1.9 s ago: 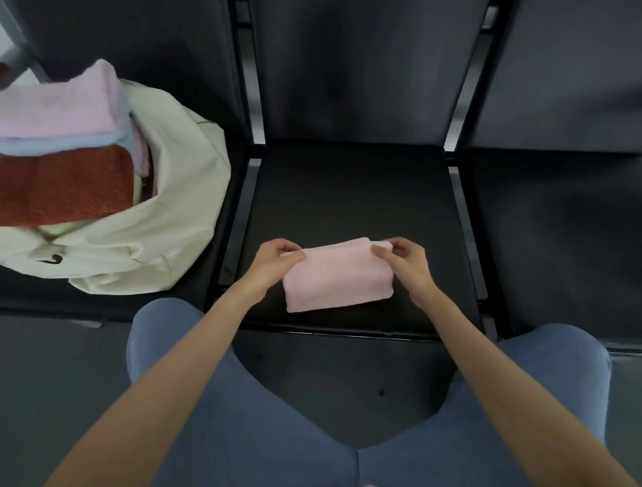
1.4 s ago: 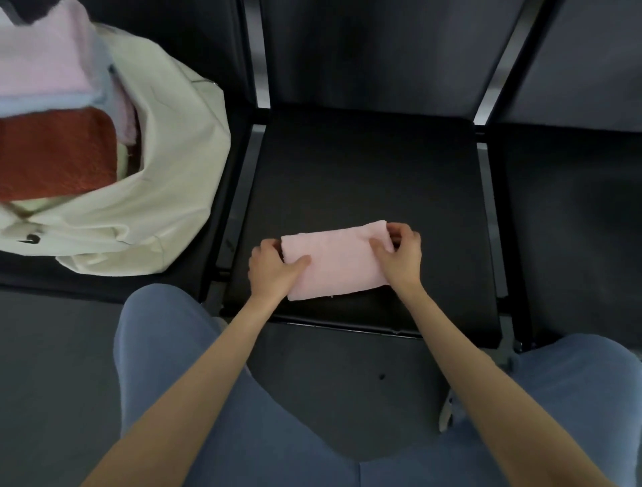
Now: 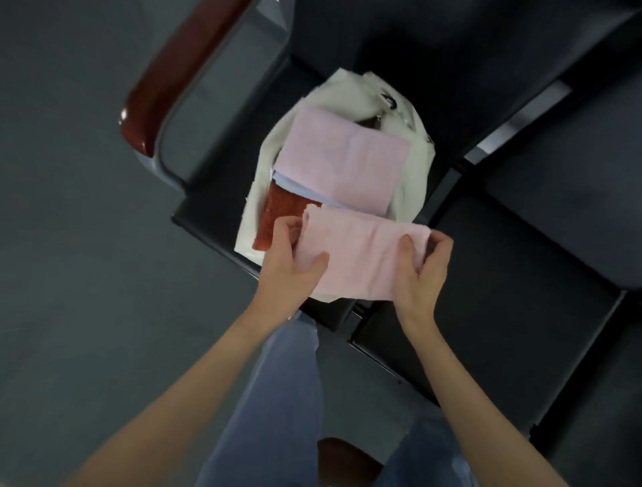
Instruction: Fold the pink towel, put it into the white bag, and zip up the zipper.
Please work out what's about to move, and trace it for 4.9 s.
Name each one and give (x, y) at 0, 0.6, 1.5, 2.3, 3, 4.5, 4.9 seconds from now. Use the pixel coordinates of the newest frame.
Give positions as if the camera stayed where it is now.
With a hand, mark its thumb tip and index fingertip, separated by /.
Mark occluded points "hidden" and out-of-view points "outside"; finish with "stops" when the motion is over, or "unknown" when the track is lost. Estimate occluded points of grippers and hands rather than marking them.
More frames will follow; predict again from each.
folded pink towel: (361, 254) (347, 154) (382, 167) (376, 164) (373, 162) (367, 149) (373, 157)
left hand: (329, 252)/(311, 226) (313, 137)/(307, 115) (297, 134)/(301, 132) (287, 139)/(285, 131) (324, 110)/(319, 105) (399, 175)/(391, 131) (394, 182)/(390, 141)
right hand: (406, 237)/(420, 231) (394, 149)/(417, 139) (354, 176)/(348, 152) (355, 175)/(348, 150) (349, 176)/(357, 153) (400, 186)/(409, 185) (433, 178)/(432, 184)

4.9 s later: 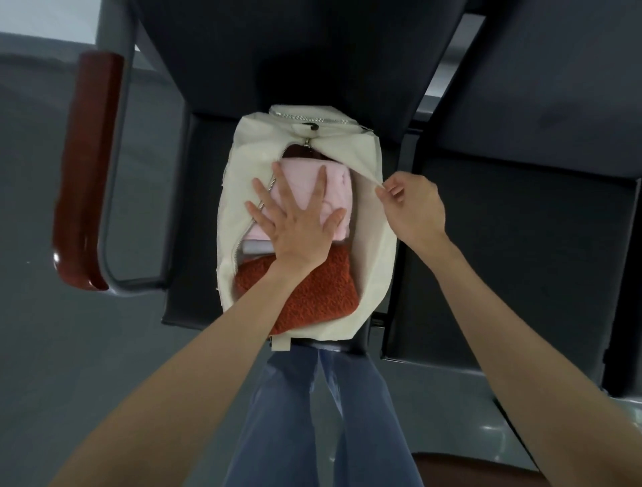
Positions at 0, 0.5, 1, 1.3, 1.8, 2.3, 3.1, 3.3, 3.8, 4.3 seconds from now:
folded pink towel: (306, 199) (297, 195) (292, 196) (283, 190) (276, 200) (276, 200) (292, 194) (289, 190) stops
white zippered bag: (306, 223) (299, 221) (296, 221) (291, 226) (295, 225) (289, 233) (284, 234) (278, 232) (288, 218) (288, 223)
left hand: (342, 206)/(319, 166) (334, 209)/(316, 169) (313, 282)/(303, 210) (319, 273)/(305, 197) (357, 269)/(358, 263) (353, 298)/(344, 305) (287, 197)/(304, 178) (238, 247)/(220, 230) (238, 302)/(221, 305) (250, 317)/(221, 337)
right hand: (379, 185)/(382, 189) (365, 185)/(365, 184) (364, 264)/(380, 271) (352, 272)/(356, 284) (367, 271)/(373, 284) (320, 229)/(346, 209) (325, 194)/(335, 201) (312, 221)/(320, 206) (290, 315)/(253, 297) (293, 300)/(256, 291)

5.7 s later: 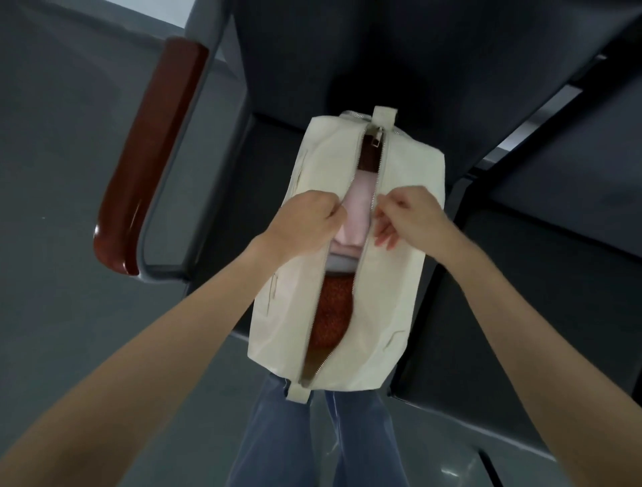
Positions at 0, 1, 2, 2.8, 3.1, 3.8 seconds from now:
left hand: (336, 205)/(320, 225) (365, 155)/(373, 131) (353, 166)/(356, 173) (344, 205)/(341, 210) (342, 208)/(339, 216) (280, 400)/(275, 406)
right hand: (380, 201)/(376, 218) (376, 132)/(376, 122) (392, 93)/(391, 95) (381, 213)/(365, 185) (368, 215)/(357, 184) (371, 224)/(363, 186)

